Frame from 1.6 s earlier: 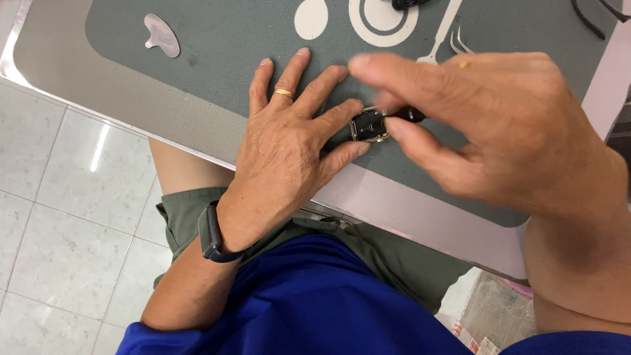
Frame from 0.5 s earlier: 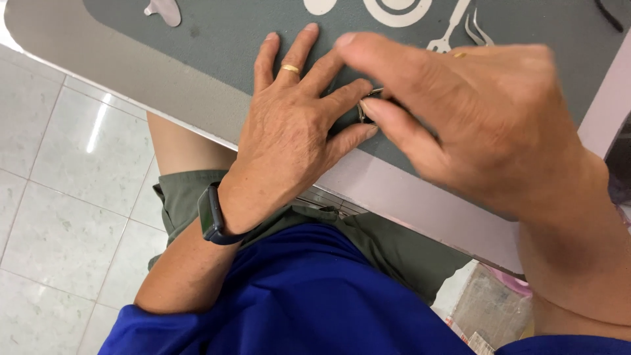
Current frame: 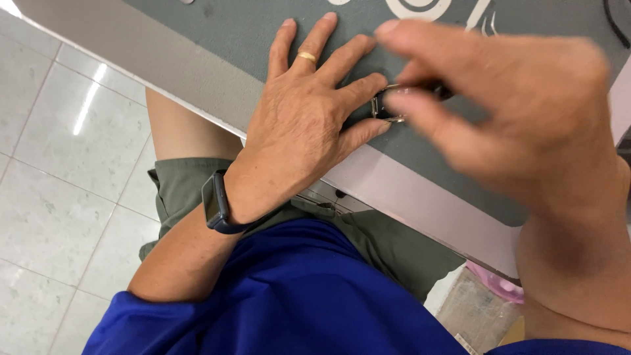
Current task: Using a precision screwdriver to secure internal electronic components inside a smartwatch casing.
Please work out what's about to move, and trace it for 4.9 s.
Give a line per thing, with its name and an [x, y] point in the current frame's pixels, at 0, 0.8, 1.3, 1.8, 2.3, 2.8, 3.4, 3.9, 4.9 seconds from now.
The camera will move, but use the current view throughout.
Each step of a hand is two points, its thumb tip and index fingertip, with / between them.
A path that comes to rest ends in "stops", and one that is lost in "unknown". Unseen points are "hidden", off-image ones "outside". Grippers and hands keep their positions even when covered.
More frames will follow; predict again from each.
black precision screwdriver: [432, 93] [434, 91] [446, 81] [450, 82] [450, 66] [448, 78] [432, 92] [456, 73] [450, 80]
right hand: [403, 74]/[391, 36] [435, 96]/[392, 34] [405, 64]/[413, 23] [413, 66]/[412, 25] [442, 61]/[419, 41] [435, 74]/[411, 6] [432, 83]/[392, 40] [410, 60]/[424, 9] [432, 64]/[419, 20]

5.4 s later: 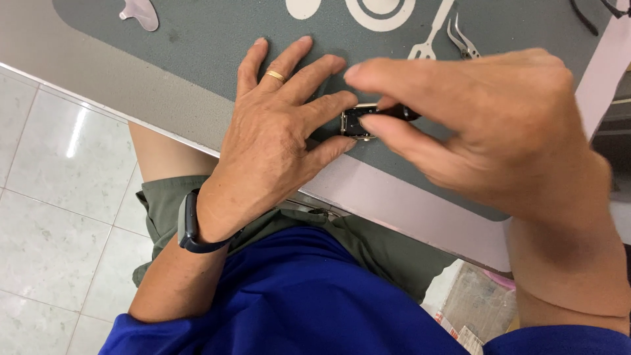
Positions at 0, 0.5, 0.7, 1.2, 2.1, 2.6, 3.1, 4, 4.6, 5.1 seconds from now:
black precision screwdriver: [396, 112] [392, 114] [397, 111] [384, 121] [383, 123] [401, 108] [393, 111] [390, 114] [435, 101] [427, 104]
right hand: [382, 90]/[372, 88] [387, 103]/[362, 83] [364, 93]/[367, 82] [385, 116]/[350, 97] [397, 125]/[336, 90] [366, 82]/[362, 67] [390, 102]/[353, 54] [379, 97]/[352, 67] [395, 88]/[400, 58] [394, 94]/[410, 85]

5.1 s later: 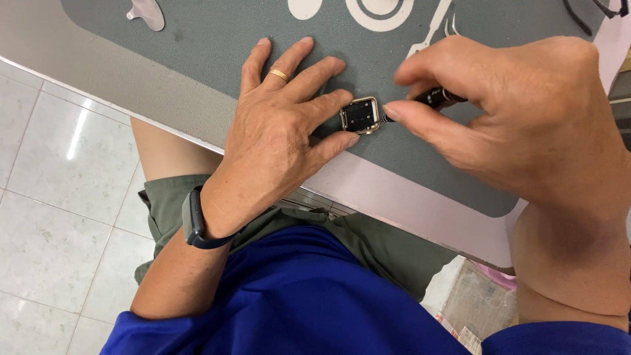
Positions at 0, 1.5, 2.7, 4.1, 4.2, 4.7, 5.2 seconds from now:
black precision screwdriver: [428, 100] hidden outside [420, 23] [411, 24] [401, 34] [412, 39]
left hand: [356, 135]/[350, 101] [366, 135]/[358, 100] [360, 137]/[354, 99] [332, 82]/[325, 61] [322, 82]/[311, 62] [321, 90]/[306, 79] [311, 87]/[310, 77]
right hand: [395, 90]/[411, 82] [525, 77]/outside outside outside outside [405, 3]/outside [413, 9]/outside

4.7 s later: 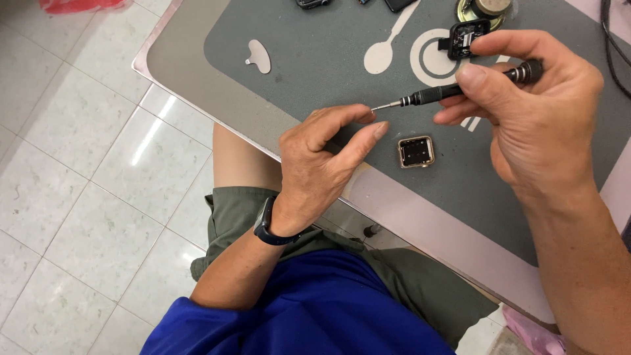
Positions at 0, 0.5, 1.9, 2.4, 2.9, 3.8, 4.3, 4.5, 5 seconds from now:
black precision screwdriver: [454, 90] [463, 95] [453, 135] hidden hidden [460, 134] [455, 135] [451, 136] [451, 129]
left hand: [382, 126]/[370, 117] [374, 123]/[374, 115] [380, 126]/[380, 125] [409, 167]/[399, 128] [412, 163]/[401, 136] [411, 163]/[402, 136] [413, 161]/[401, 136] [411, 161]/[402, 136] [409, 166]/[403, 136]
right hand: [459, 67]/[468, 52] [465, 72]/[484, 48] [445, 119]/[454, 93] unknown

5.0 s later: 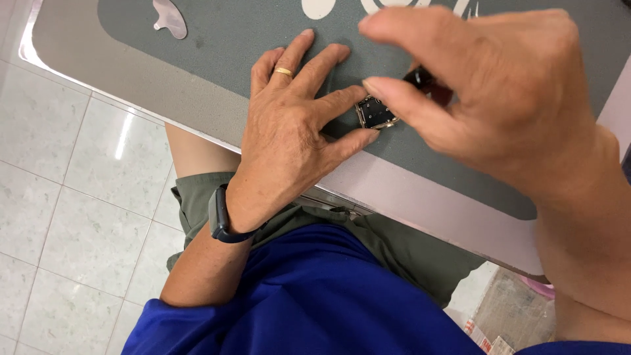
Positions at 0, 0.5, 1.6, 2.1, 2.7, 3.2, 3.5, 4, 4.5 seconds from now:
black precision screwdriver: [416, 79] [406, 90] [410, 84] [404, 92] [401, 88] [415, 74] [417, 73] [414, 84] [401, 92]
right hand: [378, 66]/[376, 29] [404, 78]/[364, 29] [374, 69]/[368, 29] [398, 88]/[359, 46] [408, 87]/[362, 37] [394, 58]/[361, 34] [388, 60]/[364, 27] [395, 58]/[367, 38] [404, 80]/[356, 53]

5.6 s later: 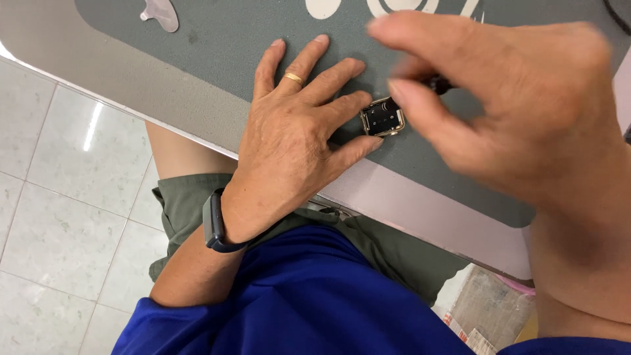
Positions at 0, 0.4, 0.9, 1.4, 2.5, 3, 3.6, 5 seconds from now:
black precision screwdriver: [432, 87] [419, 94] [438, 86] [414, 102] [401, 107] [444, 80] [427, 98] [420, 100]
right hand: [399, 72]/[384, 43] [421, 83]/[378, 40] [408, 75]/[392, 37] [412, 82]/[369, 50] [416, 94]/[364, 68] [413, 71]/[409, 35] [410, 84]/[394, 58] [399, 74]/[378, 64]

